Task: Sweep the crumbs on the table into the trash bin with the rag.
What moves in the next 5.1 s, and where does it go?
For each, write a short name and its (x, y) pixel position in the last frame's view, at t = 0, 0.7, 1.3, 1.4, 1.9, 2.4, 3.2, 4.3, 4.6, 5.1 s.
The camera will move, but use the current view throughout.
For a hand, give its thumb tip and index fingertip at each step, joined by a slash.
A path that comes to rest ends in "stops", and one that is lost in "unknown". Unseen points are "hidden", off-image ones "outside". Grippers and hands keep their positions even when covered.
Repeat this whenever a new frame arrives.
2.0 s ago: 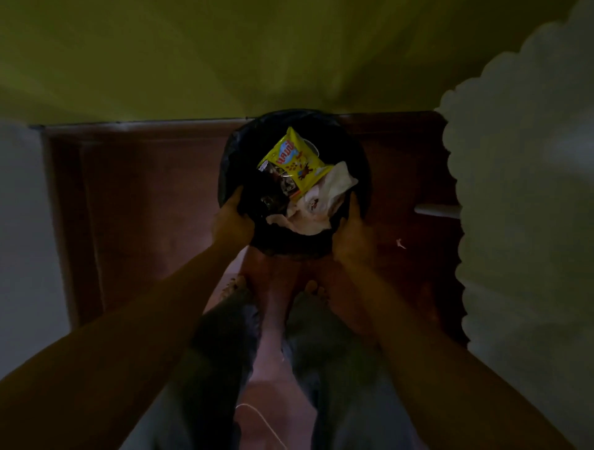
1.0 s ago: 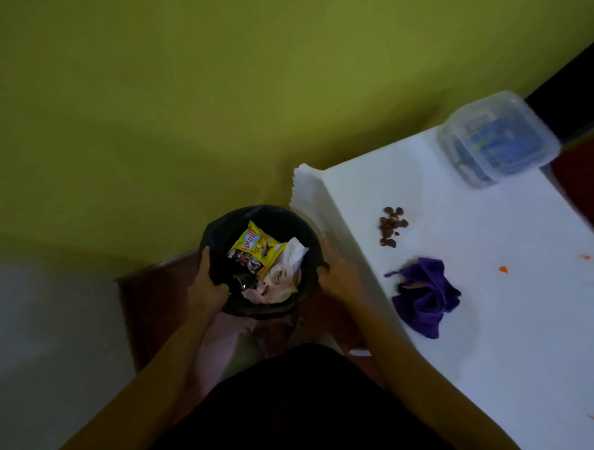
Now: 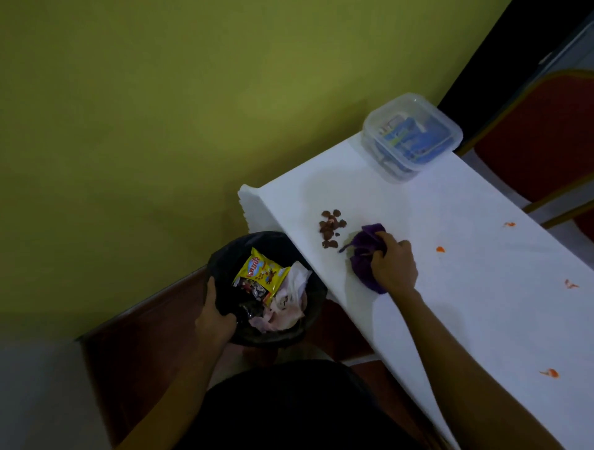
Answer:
black lined trash bin with wrappers: (265, 289) (267, 287) (267, 286) (264, 287) (262, 289) (255, 295) (214, 307) (227, 283) (225, 282) (222, 280)
purple rag: (371, 256) (328, 224) (336, 212) (332, 214) (291, 268) (334, 221) (339, 224) stops
pile of brown crumbs: (330, 228) (311, 245) (284, 292) (279, 293) hidden hidden hidden hidden hidden hidden
left hand: (229, 320)/(211, 278) (231, 317)/(211, 278) (233, 317)/(212, 282) (228, 321)/(208, 284) (228, 326)/(206, 288) (220, 335)/(198, 297) (178, 344)/(155, 316) (200, 306)/(192, 289) (202, 304)/(192, 290) (205, 297)/(203, 270)
right hand: (383, 251)/(382, 233) (333, 231)/(323, 210) (348, 204)/(341, 186) (337, 207)/(333, 190) (291, 265)/(274, 268) (343, 223)/(339, 209) (256, 291)/(256, 276) (258, 282)/(255, 269) (256, 285)/(254, 272) (247, 292)/(252, 279)

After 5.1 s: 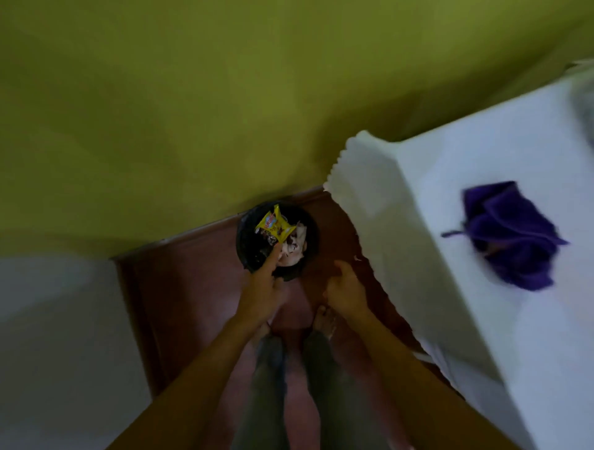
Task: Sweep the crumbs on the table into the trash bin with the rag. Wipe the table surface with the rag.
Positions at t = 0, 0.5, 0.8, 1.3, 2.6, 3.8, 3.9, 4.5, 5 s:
purple rag: (510, 235) (510, 235) (510, 235) (513, 227) (540, 297) outside outside outside outside
left hand: (278, 278)/(279, 242) (371, 285)/(388, 245) (473, 282)/(492, 248) (469, 266)/(492, 261) (518, 243)/(537, 206) outside outside outside outside
right hand: (329, 282)/(333, 262) (438, 298)/(437, 281) (519, 316)/(504, 303) (506, 256)/(529, 219) (565, 291)/(575, 274) outside outside outside outside

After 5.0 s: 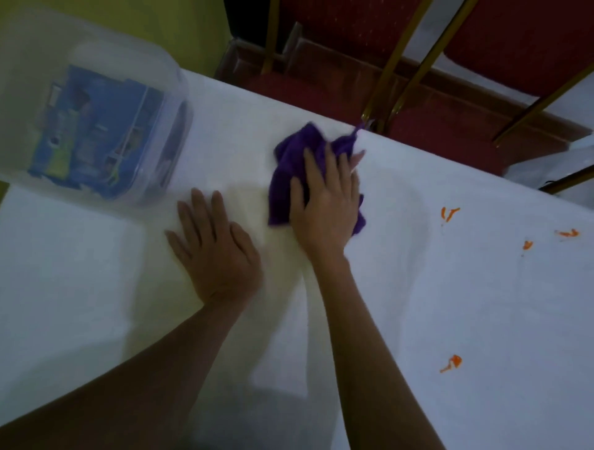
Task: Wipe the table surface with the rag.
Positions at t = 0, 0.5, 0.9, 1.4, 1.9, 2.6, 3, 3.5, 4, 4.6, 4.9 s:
purple rag: (314, 178) (316, 152) (382, 205) (386, 318) (407, 241) (375, 353) (431, 330) outside outside outside outside
left hand: (229, 228)/(209, 197) (231, 228)/(210, 199) (229, 227)/(211, 198) (315, 255)/(306, 221) (325, 260)/(310, 225) (325, 260)/(311, 225) (319, 266)/(316, 231) (382, 346)/(404, 318) (383, 346)/(404, 320) (384, 349)/(400, 318) (472, 423)/(479, 386)
right hand: (303, 179)/(314, 152) (309, 153)/(323, 122) (380, 205)/(396, 182) (384, 325)/(398, 296) (401, 241)/(412, 217) (366, 358)/(389, 338) (425, 336)/(454, 318) outside outside outside outside

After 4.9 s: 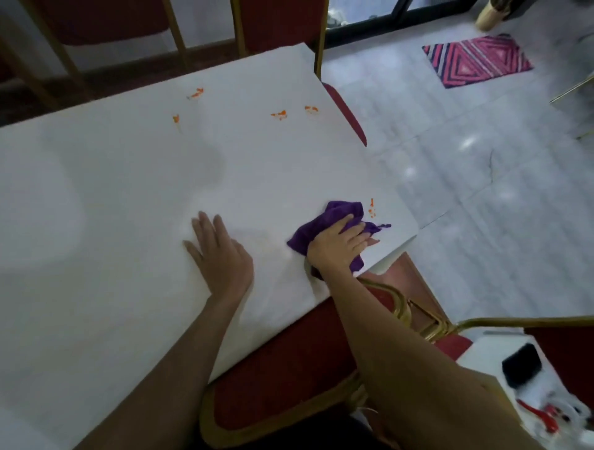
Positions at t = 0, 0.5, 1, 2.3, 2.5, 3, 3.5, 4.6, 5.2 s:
purple rag: (331, 234) (357, 197) (350, 161) (285, 101) (232, 114) (192, 90) (177, 101) (224, 119) (277, 65)
left hand: (227, 244)/(212, 220) (254, 204)/(240, 187) (252, 198)/(241, 182) (200, 156)/(183, 140) (199, 157)/(182, 140) (198, 156)/(182, 142) (137, 186)/(116, 169) (143, 174)/(125, 156) (227, 148)/(205, 135)
right hand: (327, 235)/(355, 216) (350, 192)/(372, 176) (346, 159)/(356, 142) (278, 97)/(280, 79) (226, 114)/(224, 94) (183, 89)/(174, 71) (167, 103)/(161, 84) (219, 115)/(215, 98) (272, 58)/(271, 44)

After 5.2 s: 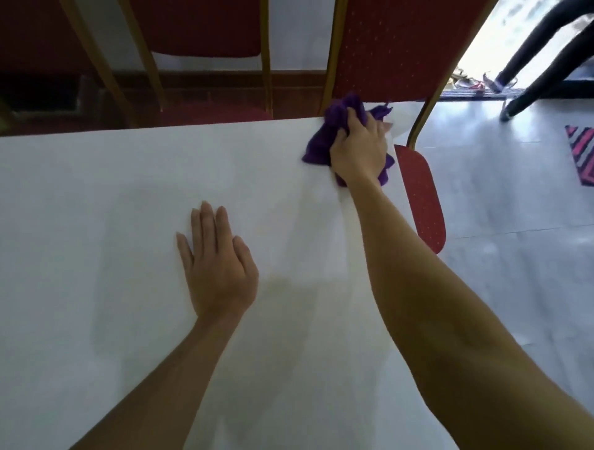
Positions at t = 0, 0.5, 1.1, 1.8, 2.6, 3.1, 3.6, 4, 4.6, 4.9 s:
purple rag: (350, 140) (376, 194) (341, 270) (169, 244) (26, 235) (69, 380) (40, 388) (63, 380) (43, 285) outside
left hand: (232, 239)/(214, 212) (232, 239)/(215, 213) (198, 274)/(200, 235) outside outside outside outside outside outside outside
right hand: (344, 131)/(352, 112) (372, 188)/(383, 169) (330, 264)/(344, 236) (159, 249)/(168, 212) (8, 245)/(6, 211) (67, 393)/(55, 354) (16, 400)/(22, 353) (52, 395)/(46, 357) (27, 295)/(31, 259) outside

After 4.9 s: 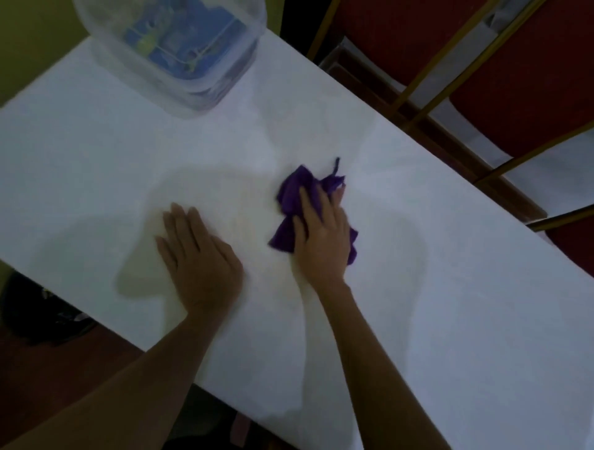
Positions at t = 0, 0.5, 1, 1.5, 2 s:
purple rag: (311, 215) (357, 153) (281, 257) (291, 412) (316, 436)
left hand: (207, 240)/(183, 215) (210, 241)/(184, 215) (207, 240)/(187, 213) (265, 363)/(284, 340) (301, 434)/(312, 397)
right hand: (301, 217)/(308, 191) (349, 147)/(365, 128) (265, 267)/(270, 237) (303, 448)/(289, 422) outside/(331, 436)

